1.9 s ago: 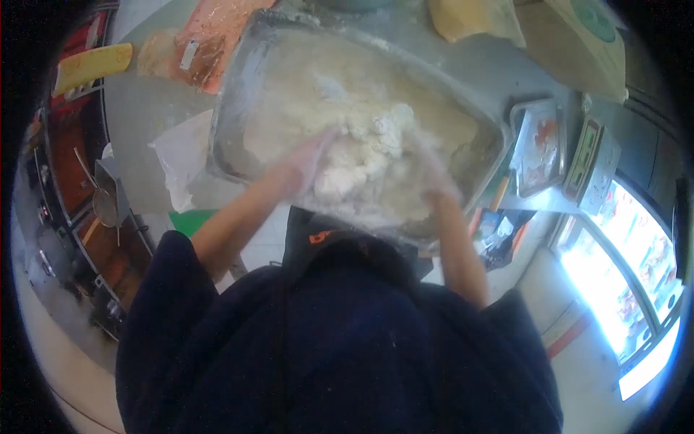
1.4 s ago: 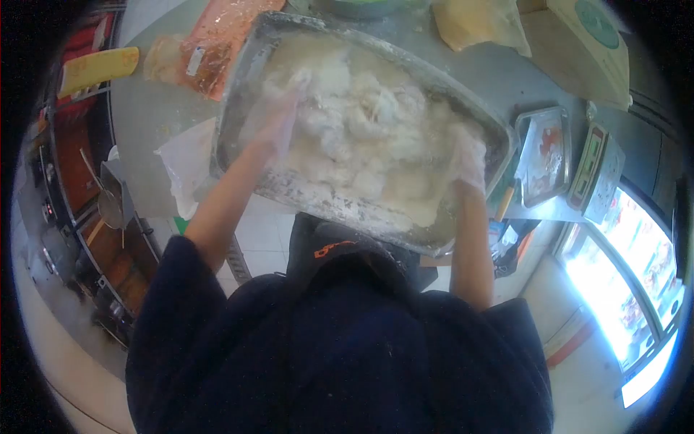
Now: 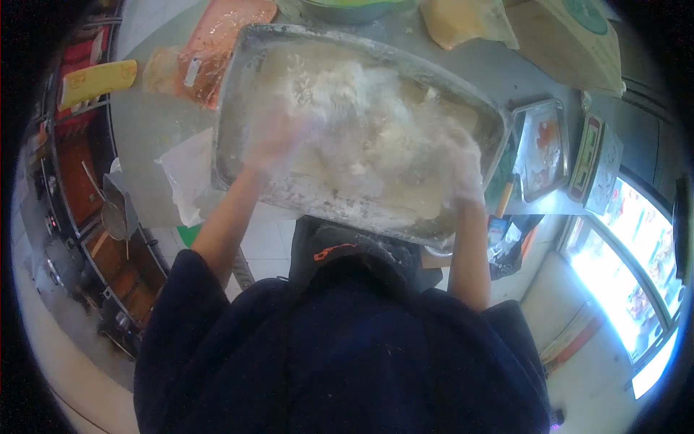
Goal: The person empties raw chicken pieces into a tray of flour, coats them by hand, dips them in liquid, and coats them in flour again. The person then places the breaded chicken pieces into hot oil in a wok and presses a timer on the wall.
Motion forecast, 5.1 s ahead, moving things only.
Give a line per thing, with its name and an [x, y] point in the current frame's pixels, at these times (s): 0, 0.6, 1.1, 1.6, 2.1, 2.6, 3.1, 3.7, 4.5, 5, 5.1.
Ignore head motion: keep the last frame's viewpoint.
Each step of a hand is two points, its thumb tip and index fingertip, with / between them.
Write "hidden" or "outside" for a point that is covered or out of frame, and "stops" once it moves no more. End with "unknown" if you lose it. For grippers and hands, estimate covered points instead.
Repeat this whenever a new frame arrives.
left hand: [321, 112]/[317, 94] [267, 107]/[283, 97] [325, 154]/[320, 133] [321, 68]/[315, 81] [273, 106]/[302, 111] [301, 103]/[303, 86] [284, 79]/[301, 78] [291, 113]/[307, 120] [335, 133]/[332, 120] [325, 70]/[328, 67] [326, 70]/[333, 67]
right hand: [432, 137]/[436, 117] [393, 144]/[391, 123] [388, 141]/[384, 137] [409, 84]/[403, 74] [383, 140]/[391, 116] [372, 137]/[367, 121] [353, 75]/[341, 61] [347, 151]/[348, 123] [351, 136]/[354, 126] [400, 72]/[388, 73] [381, 72]/[376, 65]

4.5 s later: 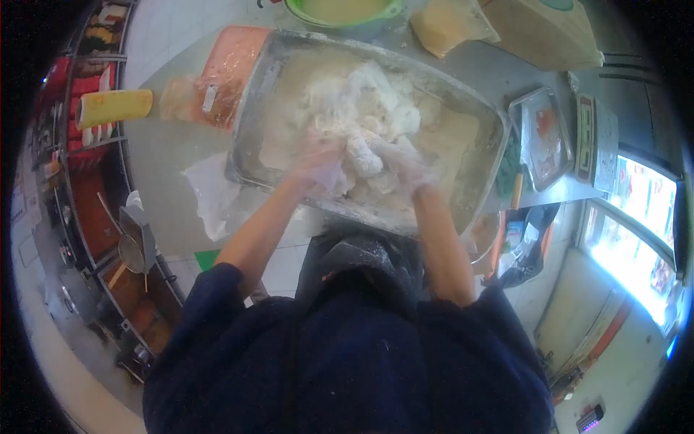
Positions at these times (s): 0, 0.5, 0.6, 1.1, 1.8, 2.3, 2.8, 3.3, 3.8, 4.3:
rectangular metal tray of flour: [365, 132] [365, 132] [365, 132] [365, 132] [365, 132] [365, 132] [388, 178] [236, 337] [208, 368] [183, 383]
left hand: [352, 138]/[348, 128] [335, 86]/[337, 84] [336, 85]/[342, 84] [311, 115]/[336, 124] [329, 73]/[326, 77] [328, 148]/[308, 129] [294, 264]/[273, 254] [259, 380]/[255, 369] [196, 387]/[200, 383] [174, 394]/[176, 395]
right hand: [367, 140]/[368, 133] [403, 77]/[392, 82] [386, 81]/[380, 77] [394, 135]/[391, 140] [372, 78]/[368, 76] [411, 193]/[403, 152] [328, 276]/[320, 252] [237, 366]/[232, 358] [204, 380]/[203, 376] [189, 390]/[187, 388]

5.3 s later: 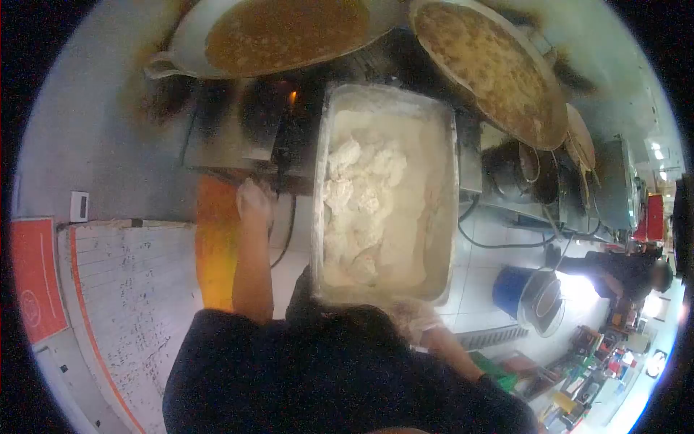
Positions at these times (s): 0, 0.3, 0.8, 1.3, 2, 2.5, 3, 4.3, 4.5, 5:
long-handled mesh skimmer: [527, 162] [527, 162] [535, 170] [544, 179] outside [246, 49] outside [568, 180] [586, 176] [547, 75]
left hand: [253, 179]/[265, 177] [309, 246]/[308, 228] [232, 242]/[239, 251] [245, 254]/[250, 256] [271, 319]/[273, 315] [289, 340]/[291, 338] [287, 334]/[288, 332] [272, 254]/[275, 254] [259, 267]/[262, 265] [266, 299]/[269, 296]
right hand: [402, 290]/[387, 295] [488, 234]/[486, 234] [547, 229]/[546, 228] [562, 243]/[563, 241] outside [288, 42]/[307, 46] outside/[258, 6] [572, 251]/[571, 248] [584, 246]/[583, 236] [566, 113]/[563, 110]

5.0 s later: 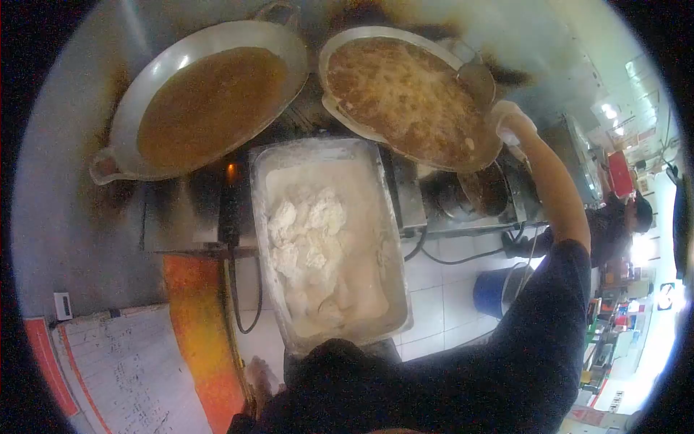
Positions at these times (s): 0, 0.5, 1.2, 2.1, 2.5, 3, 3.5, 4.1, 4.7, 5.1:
long-handled mesh skimmer: [474, 85] [412, 121] [384, 90] [473, 78] [531, 163] [470, 179] stops
flour-coated chicken piece: [327, 214] [327, 214] [327, 214] [327, 214] [327, 214] [327, 214] [322, 220] [320, 236] [328, 222] [334, 213]
flour-coated chicken piece: [283, 218] [283, 218] [283, 218] [283, 218] [283, 218] [282, 217] [282, 216] [290, 231] [302, 222] [213, 275]
left hand: [250, 360]/[251, 357] [244, 347]/[241, 340] [283, 313]/[278, 314] [278, 321]/[273, 313] [271, 310]/[260, 308] [285, 227]/[281, 225] [292, 223]/[282, 217] [303, 239]/[303, 230] [320, 232]/[315, 215] [224, 264]/[210, 262]
right hand: [499, 118]/[495, 115] [482, 142]/[477, 145] [454, 110]/[445, 108] [527, 136]/[523, 132] [536, 232]/[537, 233] [392, 219]/[392, 211] [314, 224]/[317, 212] [323, 243]/[323, 227] [315, 237]/[316, 213] [333, 226]/[329, 203]

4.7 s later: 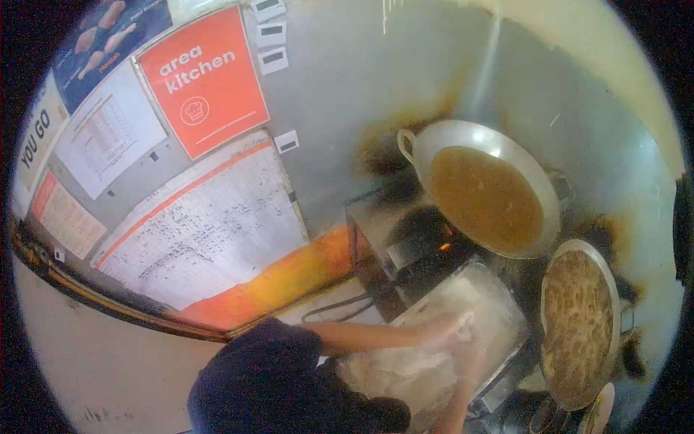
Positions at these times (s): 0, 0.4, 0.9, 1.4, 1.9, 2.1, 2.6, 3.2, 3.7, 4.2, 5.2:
flour-coated chicken piece: [460, 342] [470, 341] [502, 247] [464, 205] [471, 213] hidden hidden hidden hidden hidden hidden
flour-coated chicken piece: [462, 323] [398, 281] [362, 278] [397, 346] [422, 332] [426, 333] [417, 354] [430, 359] [454, 365] [486, 226] hidden
flour-coated chicken piece: hidden hidden hidden hidden hidden hidden hidden hidden [441, 314] [416, 341] [398, 340]
left hand: [465, 339]/[472, 329] [414, 286]/[405, 274] [372, 279]/[371, 275] [404, 357]/[403, 355] [436, 330]/[418, 325] [432, 340]/[422, 330] [416, 353]/[411, 340] [427, 360]/[427, 344] [430, 322]/[433, 317] [418, 351]/[417, 340] [388, 358]/[385, 356]
right hand: [456, 338]/[471, 328] [468, 345]/[481, 332] [512, 240]/[516, 232] [465, 209]/[463, 206] [431, 342]/[442, 329] [445, 360]/[456, 351] [437, 352]/[439, 349] [426, 357]/[428, 350] [452, 366]/[455, 355] [490, 228]/[493, 220] [415, 345]/[422, 333]

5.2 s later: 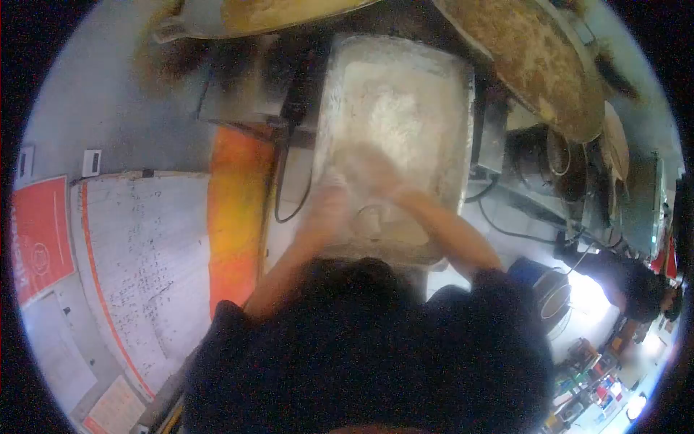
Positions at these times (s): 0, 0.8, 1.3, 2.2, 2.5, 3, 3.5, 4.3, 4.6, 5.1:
flour-coated chicken piece: [338, 176] [395, 185] [326, 59] hidden hidden hidden hidden hidden hidden hidden
flour-coated chicken piece: hidden hidden hidden [374, 97] [388, 125] [391, 165] outside hidden hidden hidden
flour-coated chicken piece: hidden [368, 184] [339, 162] [342, 173] [349, 170] [349, 161] [277, 171] [354, 196] [351, 190] [363, 206]
left hand: [346, 201]/[343, 201] [373, 207]/[370, 181] [343, 166]/[336, 163] [354, 197]/[349, 196] [350, 183]/[336, 180] [373, 172]/[358, 157] [293, 178]/[284, 163] [373, 206]/[366, 203] [364, 207]/[355, 206] [375, 221]/[375, 215]
right hand: [357, 167]/[353, 150] [401, 180]/[397, 161] [333, 61]/[337, 63] [376, 104]/[375, 98] [383, 118]/[387, 104] [388, 168]/[389, 157] outside [445, 116]/[432, 102] [378, 166]/[366, 151] [409, 172]/[413, 158]

